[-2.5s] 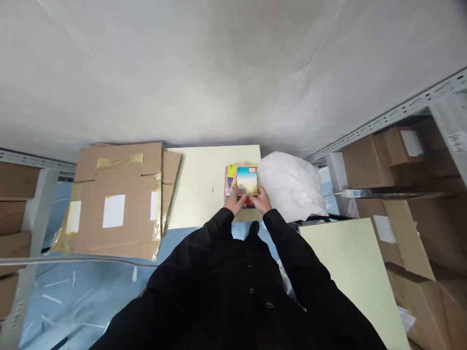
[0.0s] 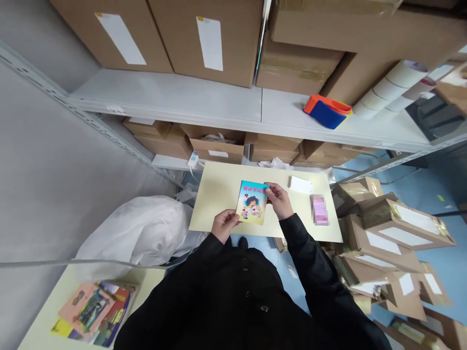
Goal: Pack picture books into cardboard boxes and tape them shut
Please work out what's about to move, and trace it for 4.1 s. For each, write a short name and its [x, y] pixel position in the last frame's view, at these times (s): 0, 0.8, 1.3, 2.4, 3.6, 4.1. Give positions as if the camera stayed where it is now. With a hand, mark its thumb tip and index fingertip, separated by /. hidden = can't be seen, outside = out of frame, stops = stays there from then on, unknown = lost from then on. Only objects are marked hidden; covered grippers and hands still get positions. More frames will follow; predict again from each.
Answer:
small blue and yellow picture book: [252, 202] [272, 199] [271, 193] [275, 193] [270, 194] [270, 197]
left hand: [240, 216]/[239, 214] [257, 212]/[255, 208] [262, 209]/[256, 204] [261, 208]/[254, 208] [259, 208]/[254, 204] [259, 211]/[254, 207]
right hand: [267, 188]/[264, 186] [276, 186]/[268, 176] [282, 179]/[282, 177] [291, 181]/[288, 175] [285, 189]/[279, 181] [283, 207]/[280, 200]

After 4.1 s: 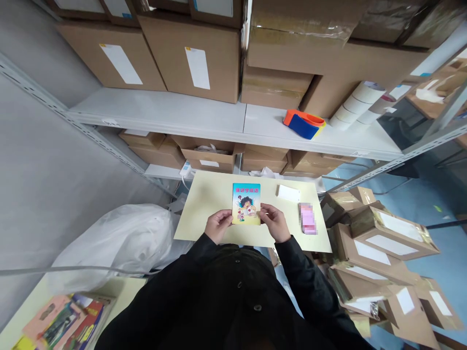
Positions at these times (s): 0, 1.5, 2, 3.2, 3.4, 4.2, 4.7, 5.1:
small blue and yellow picture book: [247, 203] [215, 196] [205, 186] [203, 184] stops
left hand: [235, 217]/[233, 214] [204, 210]/[207, 200] [195, 197]/[199, 189] [197, 195]/[195, 187] [198, 195]/[196, 188] [229, 213]/[228, 206] [268, 205]/[266, 197] [312, 131]/[298, 128]
right hand: [259, 212]/[259, 207] [224, 205]/[223, 198] [212, 194]/[212, 188] [210, 198]/[214, 191] [216, 205]/[217, 199] [252, 225]/[252, 219] [287, 199]/[286, 197] [329, 117]/[325, 117]

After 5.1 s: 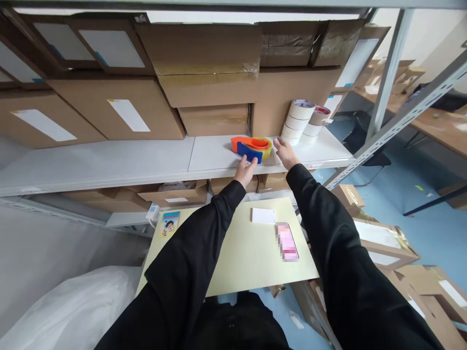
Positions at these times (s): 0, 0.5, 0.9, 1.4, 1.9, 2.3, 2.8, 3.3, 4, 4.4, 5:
orange and blue tape dispenser: [251, 150] [250, 150] [251, 225] [254, 243] stops
left hand: [257, 158]/[247, 154] [257, 162]/[244, 158] [250, 240]/[240, 229] [251, 258]/[246, 247] [254, 257]/[245, 245] [237, 260]/[233, 251] [204, 282]/[201, 273] outside outside outside outside
right hand: [272, 138]/[273, 137] [263, 157]/[269, 150] [257, 239]/[264, 226] [259, 256]/[264, 247] [260, 254]/[268, 244] [261, 257]/[269, 241] [232, 278]/[227, 261] [173, 349]/[164, 332] outside outside outside

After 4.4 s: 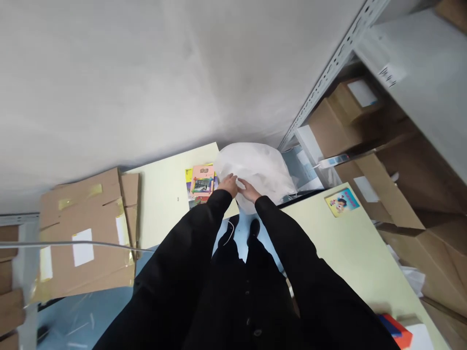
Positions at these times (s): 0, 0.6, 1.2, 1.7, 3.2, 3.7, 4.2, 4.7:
small blue and yellow picture book: [341, 201] [341, 201] [341, 201] [341, 201] [341, 201] [341, 201] [353, 215] [340, 288]
white foam wrapping sheet: hidden [244, 196] [271, 220] [318, 251] [303, 247] [299, 241] stops
left hand: [235, 186]/[237, 177] [240, 182]/[233, 168] [286, 223]/[284, 215] [304, 227]/[291, 211] [300, 246]/[310, 233] [326, 203]/[326, 191] unknown
right hand: [235, 188]/[237, 179] [247, 203]/[249, 200] [263, 236]/[292, 219] [391, 336]/[388, 319] [314, 285]/[330, 281] [339, 221]/[342, 219] [351, 227]/[348, 225] [335, 301]/[333, 296]

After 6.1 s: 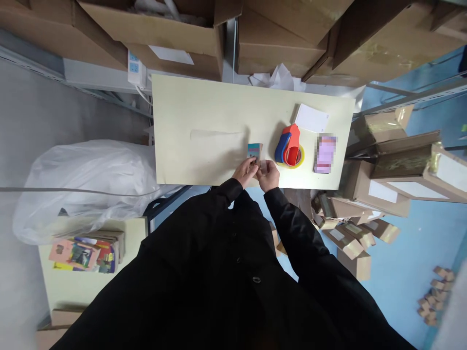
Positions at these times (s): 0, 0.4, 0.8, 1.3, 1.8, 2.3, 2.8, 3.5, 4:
small blue and yellow picture book: [253, 158] [234, 156] [233, 158] [234, 158] [232, 157] [222, 157] [223, 157] [177, 117] [165, 90]
white foam wrapping sheet: [226, 157] [228, 156] [226, 156] [227, 158] [233, 155] [227, 157] [227, 156] [187, 120] [174, 94]
left hand: [255, 167]/[256, 159] [226, 163]/[226, 159] [227, 167]/[223, 150] [230, 170]/[226, 157] [230, 156]/[233, 158] [218, 162]/[213, 155] [218, 168]/[218, 162] [172, 129]/[170, 129] [164, 113]/[162, 101]
right hand: [256, 169]/[260, 164] [235, 172]/[233, 161] [234, 172]/[234, 161] [243, 166]/[248, 158] [230, 165]/[237, 159] [226, 167]/[230, 160] [234, 166]/[234, 161] [198, 125]/[201, 121] [183, 106]/[187, 100]

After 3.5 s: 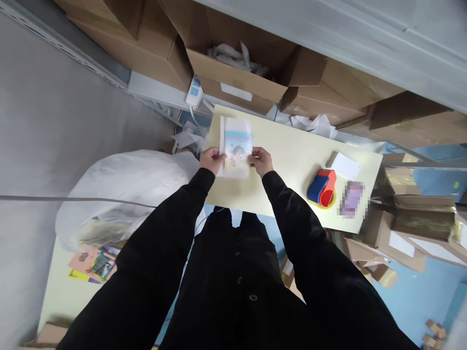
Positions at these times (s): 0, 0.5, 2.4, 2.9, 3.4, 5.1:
small blue and yellow picture book: [236, 148] [227, 121] [229, 113] stops
white foam wrapping sheet: [236, 148] [227, 122] [229, 113] stops
flattened cardboard box with white labels: outside outside outside outside outside [183, 332]
left hand: [225, 155]/[222, 154] [217, 138]/[217, 127] unknown
right hand: [249, 156]/[251, 152] [235, 135]/[238, 129] outside outside outside outside

